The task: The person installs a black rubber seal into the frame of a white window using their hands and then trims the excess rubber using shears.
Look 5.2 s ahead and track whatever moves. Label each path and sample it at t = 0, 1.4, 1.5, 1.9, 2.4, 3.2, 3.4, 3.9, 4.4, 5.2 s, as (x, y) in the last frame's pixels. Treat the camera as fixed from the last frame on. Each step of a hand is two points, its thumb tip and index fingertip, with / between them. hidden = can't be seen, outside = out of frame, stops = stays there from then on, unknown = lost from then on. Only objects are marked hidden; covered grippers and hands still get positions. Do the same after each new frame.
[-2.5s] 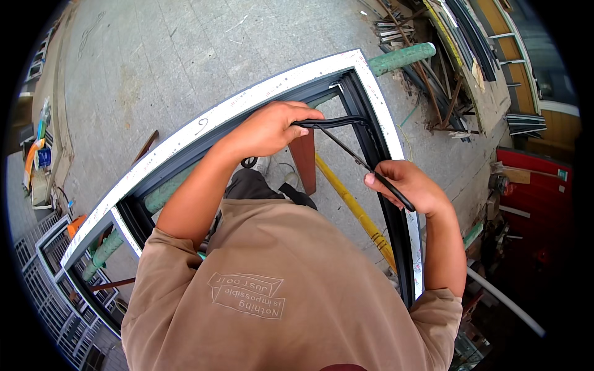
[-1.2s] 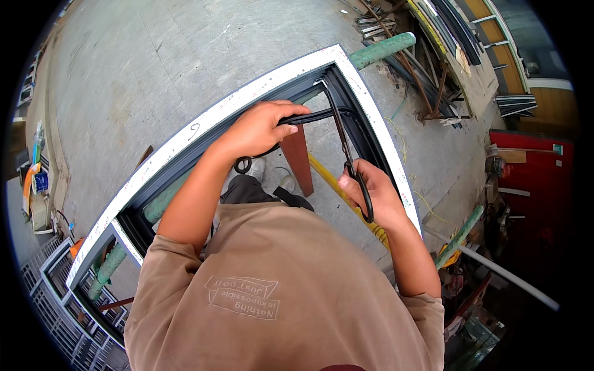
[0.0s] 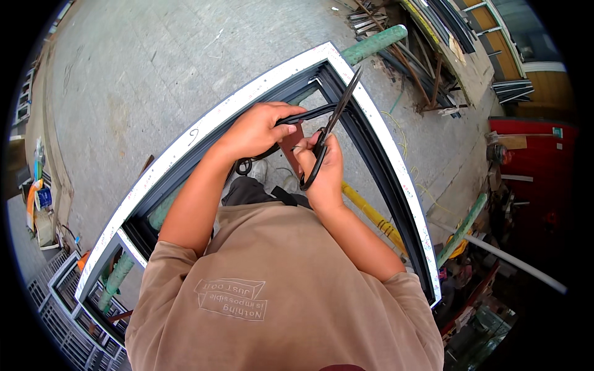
black metal shears: (330, 126) (430, 305) (431, 303) (435, 298) (450, 307) hidden hidden hidden hidden hidden
black rubber seal strip: (299, 117) (253, 89) (254, 88) (261, 95) (288, 102) (313, 89) (317, 88) (318, 85) (320, 82) (304, 95)
left hand: (292, 131)/(303, 112) (256, 96)/(262, 79) (257, 95)/(262, 79) (259, 106)/(263, 87) (289, 114)/(291, 95) (310, 101)/(312, 82) (314, 99)/(315, 82) (317, 94)/(315, 79) (318, 90)/(315, 78) (298, 121)/(292, 99)
right hand: (295, 149)/(309, 142) (417, 312)/(426, 312) (418, 311)/(426, 310) (426, 313)/(434, 309) (417, 205)/(429, 192) (343, 104)/(363, 79) (342, 104)/(364, 84) (339, 102)/(362, 92) (331, 89)/(354, 80) (328, 90)/(349, 79)

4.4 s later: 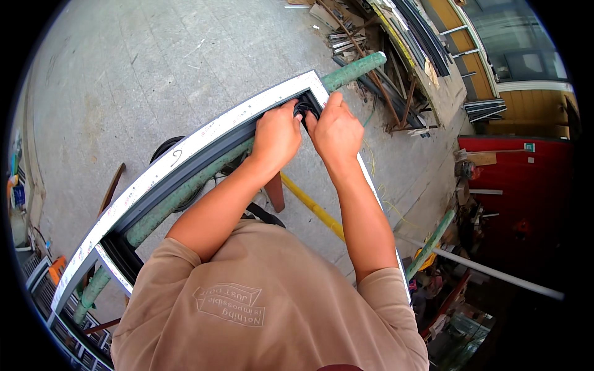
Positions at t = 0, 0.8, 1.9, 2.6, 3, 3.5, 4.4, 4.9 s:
black rubber seal strip: (300, 108) (285, 120) (294, 107) (295, 105) (295, 104) (293, 106) stops
left hand: (298, 116)/(296, 103) (277, 145)/(273, 124) (288, 120)/(285, 107) (287, 118)/(287, 101) (289, 118)/(287, 104) (287, 116)/(287, 105) (285, 120)/(287, 109) (283, 116)/(286, 104)

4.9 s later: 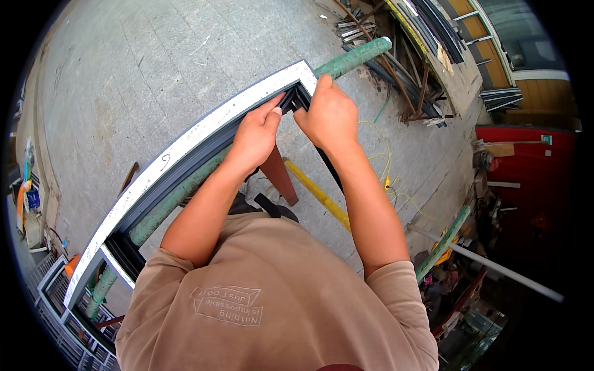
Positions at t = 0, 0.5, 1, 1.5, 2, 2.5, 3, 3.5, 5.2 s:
left hand: (278, 110)/(282, 97) (270, 109)/(270, 102) (270, 102)/(276, 103) (270, 102)/(272, 101) (264, 102)/(274, 104) (273, 101)/(276, 118) (272, 101)/(278, 122) (274, 99)/(278, 117) (278, 89)/(283, 103)
right hand: (302, 108)/(322, 91) (302, 109)/(319, 92) (300, 109)/(315, 93) (299, 106)/(315, 91) (296, 104)/(313, 91) (294, 91)/(316, 92) (297, 94)/(318, 93) (295, 100)/(318, 91) (276, 153)/(284, 132)

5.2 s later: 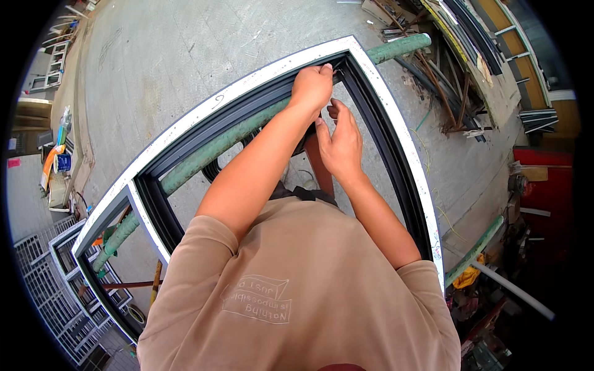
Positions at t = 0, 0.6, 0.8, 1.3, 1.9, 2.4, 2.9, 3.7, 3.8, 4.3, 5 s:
black rubber seal strip: (332, 82) (315, 101) (314, 86) (307, 81) (301, 83) (297, 88) (295, 91) (296, 93) (293, 92) (294, 93) (278, 137)
left hand: (329, 66)/(333, 81) (321, 70)/(323, 79) (310, 86)/(305, 72) (316, 69)/(309, 43) (318, 65)/(302, 46) (325, 64)/(304, 48) (321, 61)/(308, 45) (312, 63)/(311, 39) (311, 61)/(311, 37) (306, 64)/(314, 38) (306, 72)/(323, 43)
right hand: (322, 118)/(332, 101) (305, 108)/(304, 114) (302, 105)/(301, 113) (288, 96)/(293, 90) (285, 94)/(289, 88) (284, 94)/(288, 88) (285, 92)/(290, 84) (282, 90)/(290, 81) (281, 90)/(290, 80) (283, 88)/(295, 77) (290, 85)/(289, 88)

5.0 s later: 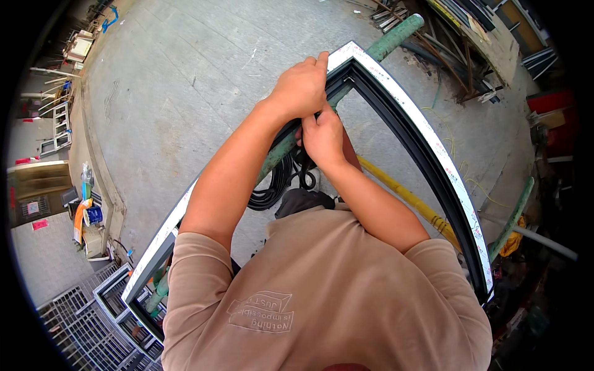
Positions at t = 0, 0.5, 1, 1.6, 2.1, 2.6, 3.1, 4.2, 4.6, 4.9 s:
black rubber seal strip: (305, 158) (305, 154) (302, 130) (294, 112) (291, 110) (291, 110) (290, 112) (290, 111) (280, 123) (282, 121)
left hand: (315, 88)/(322, 54) (317, 93)/(326, 55) (297, 143)/(290, 122) (290, 130)/(283, 120) (282, 120)/(280, 120) (283, 119)/(284, 122) (282, 119)/(285, 121) (280, 118)/(283, 122) (270, 120)/(279, 135) (270, 124)/(279, 136)
right hand: (304, 105)/(303, 107) (302, 108)/(305, 104) (302, 105)/(308, 101) (320, 91)/(321, 87) (316, 83)/(296, 65) (308, 87)/(293, 71) (300, 103)/(281, 81) (306, 101)/(285, 72) (282, 114)/(264, 87) (296, 122)/(295, 108)

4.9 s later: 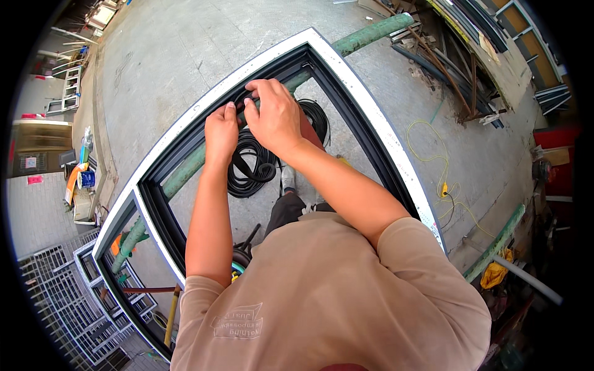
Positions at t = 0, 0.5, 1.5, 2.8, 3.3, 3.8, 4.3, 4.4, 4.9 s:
black rubber seal strip: (239, 102) (242, 102) (236, 136) (207, 131) (210, 126) (209, 126) (206, 127) (206, 128) (202, 130)
left hand: (231, 104)/(240, 117) (235, 102)/(241, 115) (235, 166)/(229, 160) (206, 145)/(200, 151) (206, 142)/(200, 149) (206, 140)/(201, 148) (205, 138)/(201, 146) stops
right hand: (247, 102)/(248, 89) (241, 89)/(243, 106) (255, 82)/(256, 96) (258, 92)/(251, 67) (255, 92)/(230, 70) (238, 105)/(215, 82) (227, 117)/(206, 89) (223, 119)/(202, 93) (214, 124)/(195, 99)

